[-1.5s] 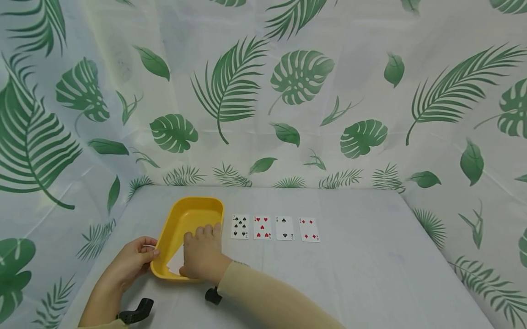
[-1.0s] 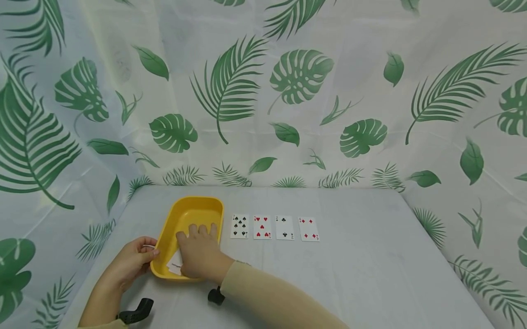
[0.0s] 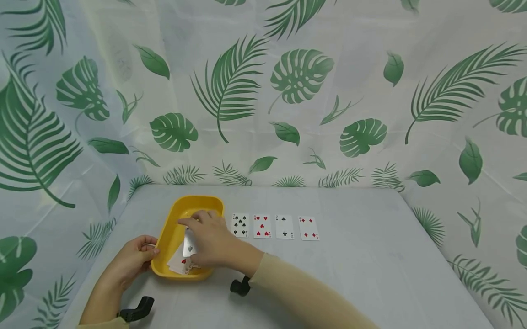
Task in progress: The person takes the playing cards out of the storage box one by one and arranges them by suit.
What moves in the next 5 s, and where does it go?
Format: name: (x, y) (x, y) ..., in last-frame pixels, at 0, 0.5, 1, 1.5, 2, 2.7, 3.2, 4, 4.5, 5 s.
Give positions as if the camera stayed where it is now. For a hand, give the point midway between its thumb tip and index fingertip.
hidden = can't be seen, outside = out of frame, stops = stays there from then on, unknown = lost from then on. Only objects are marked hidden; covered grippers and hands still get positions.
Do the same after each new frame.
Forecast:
four of spades card: (191, 243) (228, 247) (237, 259) (236, 259) (237, 254) stops
right hand: (195, 239) (228, 243) (240, 255) (239, 257) (240, 242) (205, 242) (185, 248) (191, 252) (189, 252) (182, 247)

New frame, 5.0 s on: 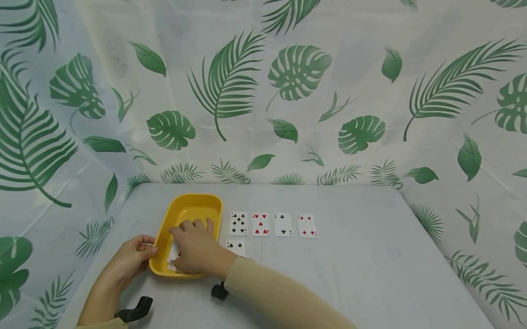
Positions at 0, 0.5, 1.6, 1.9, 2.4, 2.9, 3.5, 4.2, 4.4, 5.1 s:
two of hearts card: (176, 251) (187, 244) (252, 253) (258, 255) (257, 255) (259, 248) stops
right hand: (180, 246) (190, 242) (257, 250) (264, 252) (265, 252) (263, 247) (238, 240) (198, 242) (196, 243) (202, 249)

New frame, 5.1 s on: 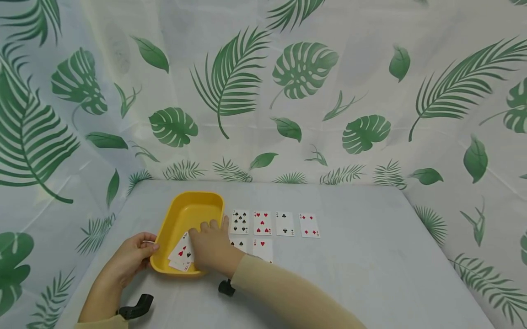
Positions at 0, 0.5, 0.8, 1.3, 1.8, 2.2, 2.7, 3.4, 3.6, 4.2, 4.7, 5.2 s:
five of spades card: (189, 249) (188, 248) (189, 243) (199, 237) (231, 233) (242, 252) (237, 281) (235, 293) (235, 298) stops
right hand: (204, 247) (201, 245) (200, 242) (209, 235) (237, 232) (250, 250) (247, 279) (244, 287) (244, 275) (223, 252) (199, 240) (184, 239)

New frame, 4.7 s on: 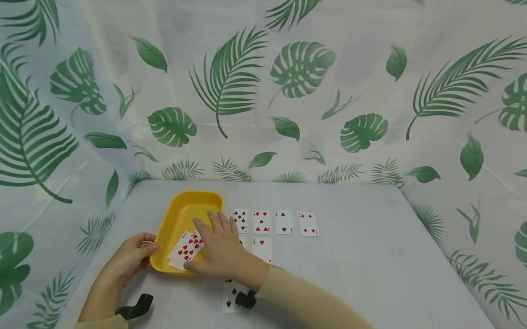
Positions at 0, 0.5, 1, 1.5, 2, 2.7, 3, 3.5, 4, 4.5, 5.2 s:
ten of hearts card: (191, 247) (183, 251) (181, 252) (180, 251) (181, 246) (200, 240) (218, 246) (246, 266) (260, 283) (263, 292) (262, 298)
right hand: (199, 239) (183, 238) (189, 245) (191, 247) (189, 239) (207, 236) (222, 243) (250, 261) (264, 279) (267, 288) (256, 261)

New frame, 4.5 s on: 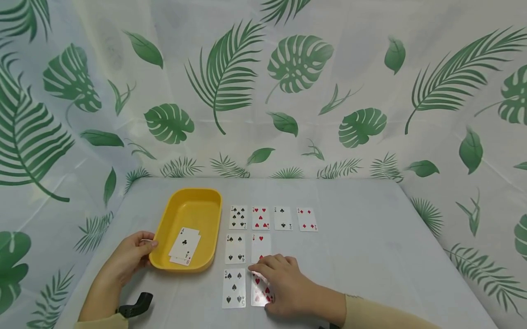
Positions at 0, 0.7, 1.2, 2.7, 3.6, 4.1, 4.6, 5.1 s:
ace of clubs card: (184, 242) (184, 242) (184, 242) (176, 249) (175, 249) (173, 245) (179, 240) (200, 237)
right hand: (267, 284) (255, 257) (223, 245) (186, 241) (187, 244) (181, 241) (181, 240) (206, 236)

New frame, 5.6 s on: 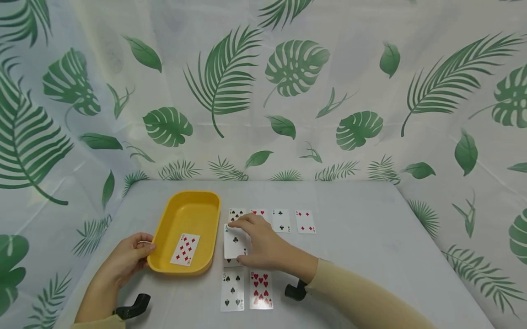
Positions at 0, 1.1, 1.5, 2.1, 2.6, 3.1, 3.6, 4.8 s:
ace of clubs card: (236, 241) (285, 254) stops
right hand: (242, 241) (292, 254) (290, 249) (261, 246) (217, 239) (193, 238) (187, 245) (189, 246)

